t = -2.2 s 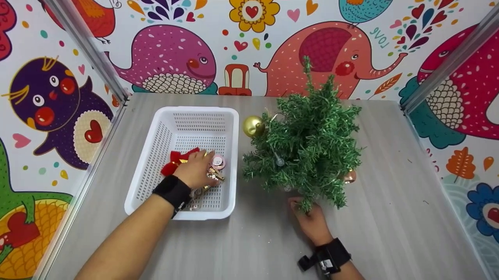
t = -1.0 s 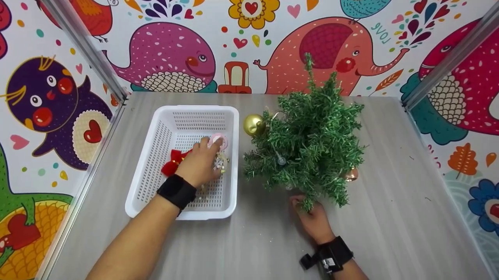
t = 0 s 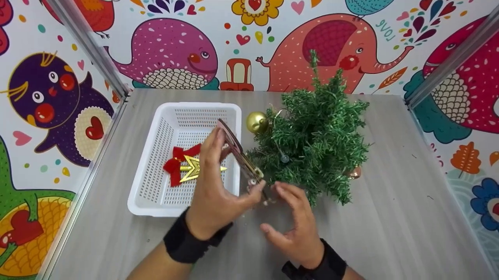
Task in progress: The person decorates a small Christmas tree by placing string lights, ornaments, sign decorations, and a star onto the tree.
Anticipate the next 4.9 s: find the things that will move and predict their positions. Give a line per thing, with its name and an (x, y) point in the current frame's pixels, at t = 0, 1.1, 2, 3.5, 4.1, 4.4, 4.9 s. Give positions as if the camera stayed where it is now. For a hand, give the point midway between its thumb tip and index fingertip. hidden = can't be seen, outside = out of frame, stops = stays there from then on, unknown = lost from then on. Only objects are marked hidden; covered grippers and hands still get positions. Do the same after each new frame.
Merry Christmas sign: (246, 162) (285, 207) (311, 239) (339, 193) (329, 187) (326, 194) (317, 196)
left hand: (244, 162) (286, 220) (303, 219) (319, 159) (314, 141) (308, 151) (295, 160)
right hand: (271, 209) (298, 226) (311, 228) (370, 167) (362, 148) (356, 168) (350, 173)

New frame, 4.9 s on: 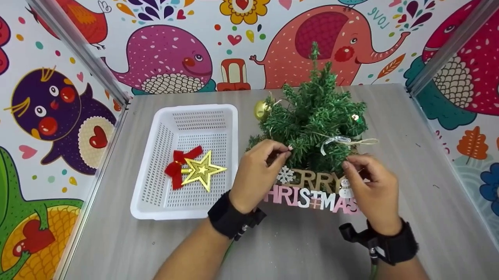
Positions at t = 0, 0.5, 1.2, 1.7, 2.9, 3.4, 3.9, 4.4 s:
red velvet bow: (179, 163) (179, 163) (179, 163) (183, 161) (202, 139) (300, 226) (309, 214) (315, 189)
left hand: (289, 157) (287, 156) (186, 127) (180, 160) (208, 143) (288, 221) (302, 219) (307, 187)
right hand: (345, 167) (351, 163) (327, 227) (277, 238) (275, 236) (299, 227) (319, 216) (332, 188)

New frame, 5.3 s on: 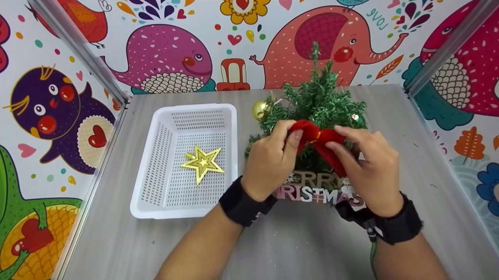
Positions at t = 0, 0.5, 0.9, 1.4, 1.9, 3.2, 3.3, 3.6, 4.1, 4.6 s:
gold star tree topper: (203, 163) (203, 163) (203, 163) (203, 163) (203, 163) (201, 164) (200, 166) (193, 168) (183, 149) (240, 180)
left hand: (299, 134) (303, 126) (298, 134) (280, 139) (235, 186) (204, 167) (202, 167) (196, 166) (186, 154) (234, 181)
right hand: (331, 141) (335, 132) (332, 139) (354, 143) (301, 225) (295, 224) (295, 224) (296, 224) (295, 224) (296, 217)

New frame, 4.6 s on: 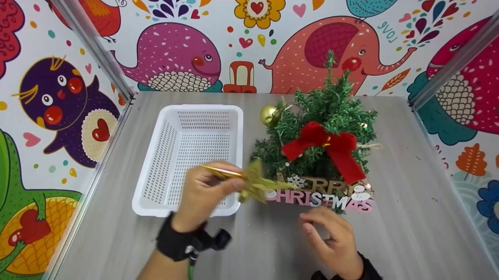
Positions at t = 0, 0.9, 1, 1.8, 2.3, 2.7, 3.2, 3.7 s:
gold star tree topper: (256, 183) (319, 201) (330, 191) (379, 26) (372, 31) (372, 30) (363, 40) (357, 53)
left hand: (244, 184) (304, 207) (306, 198) (340, 45) (338, 76) (342, 82) (336, 80) (326, 81)
right hand: (302, 223) (327, 211) (338, 201) (383, 39) (376, 42) (378, 40) (368, 51) (362, 62)

